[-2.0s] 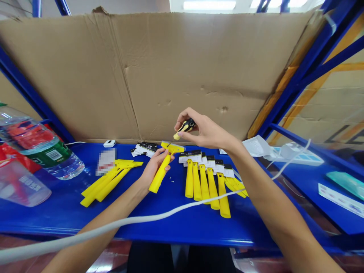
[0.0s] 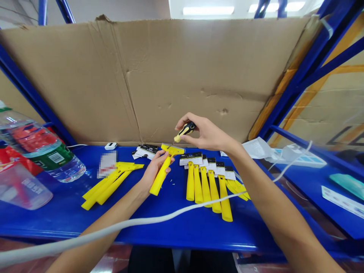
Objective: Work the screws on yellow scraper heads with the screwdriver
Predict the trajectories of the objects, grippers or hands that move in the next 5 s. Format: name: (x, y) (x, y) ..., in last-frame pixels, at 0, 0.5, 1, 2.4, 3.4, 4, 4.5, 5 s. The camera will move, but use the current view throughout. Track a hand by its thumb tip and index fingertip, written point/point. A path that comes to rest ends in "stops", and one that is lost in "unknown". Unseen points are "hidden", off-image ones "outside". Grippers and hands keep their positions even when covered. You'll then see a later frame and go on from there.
yellow and black screwdriver: (182, 133) (181, 133) (183, 133) (192, 129) (274, 129) (247, 139) (233, 146) (226, 150)
yellow scraper: (164, 168) (164, 168) (165, 169) (164, 164) (227, 119) (209, 137) (200, 151) (200, 154)
black and white card sleeve: (149, 149) (149, 149) (149, 149) (149, 149) (154, 155) (173, 164) (186, 182) (213, 181)
left hand: (169, 152)/(166, 152) (170, 151)/(167, 152) (172, 154)/(167, 154) (170, 150)/(164, 146) (163, 157)/(148, 143) (175, 167)/(166, 142) (183, 177)/(178, 156) (198, 177)/(203, 154)
right hand: (180, 138)/(179, 129) (178, 136)/(181, 131) (180, 138)/(182, 131) (190, 137)/(193, 133) (261, 129)/(258, 132) (235, 141)/(235, 144) (223, 150)/(223, 151) (217, 158)/(216, 157)

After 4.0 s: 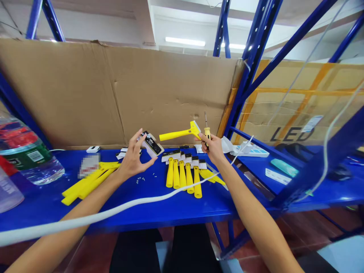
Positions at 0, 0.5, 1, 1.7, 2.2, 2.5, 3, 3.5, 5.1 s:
yellow and black screwdriver: (207, 132) (199, 137) (193, 141) (196, 140) (208, 134) (197, 139) (197, 140) (195, 142) (196, 143)
yellow scraper: (182, 133) (176, 143) (175, 145) (175, 153) (165, 159) (169, 163) (168, 165) (163, 157) (163, 161)
black and white card sleeve: (152, 145) (160, 155) (177, 152) (184, 147) (172, 140) (178, 145) (181, 148) (172, 138) (167, 147)
left hand: (156, 158)/(148, 134) (163, 166)/(157, 144) (175, 164)/(175, 141) (179, 155)/(181, 136) (174, 142)/(177, 146) (178, 144)/(183, 152) (181, 146)/(181, 153) (168, 138)/(169, 146) (163, 146)/(165, 148)
right hand: (199, 134)/(201, 137) (191, 140)/(193, 143) (187, 146)/(188, 147) (189, 144)/(193, 149) (202, 132)/(197, 136) (191, 140)/(188, 143) (189, 143)/(188, 145) (188, 146)/(184, 144) (193, 145)/(194, 143)

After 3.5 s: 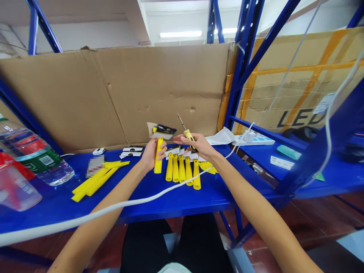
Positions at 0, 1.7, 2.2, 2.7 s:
yellow and black screwdriver: (188, 134) (193, 136) (192, 139) (197, 139)
yellow scraper: (159, 152) (162, 156) (167, 161) (171, 167)
black and white card sleeve: (162, 132) (163, 142) (170, 147) (176, 152)
left hand: (162, 133)/(164, 141) (161, 142)/(163, 144) unknown
right hand: (181, 139)/(178, 138) (190, 138)/(191, 137) (191, 141)/(193, 139) (196, 142)/(199, 138)

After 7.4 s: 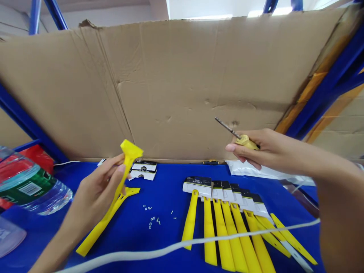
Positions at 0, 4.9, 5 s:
yellow and black screwdriver: (243, 141) hidden (285, 175)
yellow scraper: (122, 176) (165, 199) (165, 200)
metal scraper blade: (296, 256) hidden (227, 161)
yellow clamp plate: (293, 238) hidden (250, 162)
left hand: (127, 168)/(129, 158) (171, 181)/(169, 178) (170, 182)/(167, 177)

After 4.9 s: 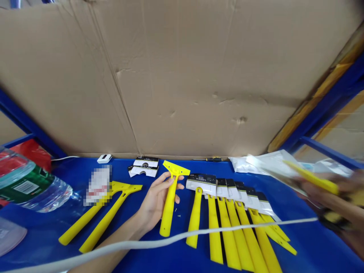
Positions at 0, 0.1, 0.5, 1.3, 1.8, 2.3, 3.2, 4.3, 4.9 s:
yellow and black screwdriver: hidden (302, 177) (207, 154) (205, 160) (213, 145) (195, 163) (188, 171) (190, 168) (203, 164)
yellow scraper: (170, 197) (170, 198) (163, 199) (164, 201) (168, 203) (168, 207) (172, 208) (174, 210) (161, 189)
metal scraper blade: hidden (235, 159) (172, 158) (171, 172) (176, 176) (180, 182) (178, 177) (180, 178) (158, 158)
yellow clamp plate: hidden (261, 161) (182, 157) (187, 168) (195, 147) (185, 174) (181, 184) (180, 183) (158, 164)
left hand: (176, 179)/(173, 175) (175, 180)/(171, 175) (172, 176)/(174, 171) (173, 173)/(175, 178) (180, 177)/(178, 186) (185, 180)/(186, 187) (187, 184)/(189, 186) (185, 183)/(188, 185) (162, 165)/(164, 166)

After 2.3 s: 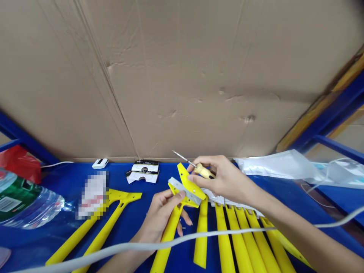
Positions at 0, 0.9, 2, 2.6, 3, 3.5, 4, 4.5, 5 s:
yellow and black screwdriver: (201, 170) (193, 179) (196, 175) (210, 171) (181, 217) (163, 215) (172, 209) (182, 174) (181, 166)
yellow scraper: (172, 223) (177, 225) (179, 228) (163, 202) (145, 183) (137, 181) (144, 188) (164, 209) (164, 212)
metal scraper blade: (184, 191) (181, 186) (184, 187) (158, 165) (134, 156) (127, 154) (138, 158) (162, 170) (165, 173)
yellow clamp plate: (190, 183) (186, 195) (185, 193) (158, 172) (134, 161) (127, 158) (138, 162) (162, 176) (164, 178)
left hand: (190, 190)/(191, 196) (193, 195)/(194, 196) (191, 194)/(193, 195) (163, 173)/(165, 174) (140, 161)/(141, 156) (134, 158)/(132, 156) (144, 162)/(144, 162) (170, 178)/(170, 177) (173, 181)/(172, 182)
right hand: (190, 176)/(190, 176) (187, 189)/(189, 186) (186, 185)/(189, 181) (190, 179)/(215, 179) (188, 216)/(178, 218) (162, 233)/(160, 231) (172, 210)/(167, 213) (177, 180)/(173, 178) (176, 184)/(176, 174)

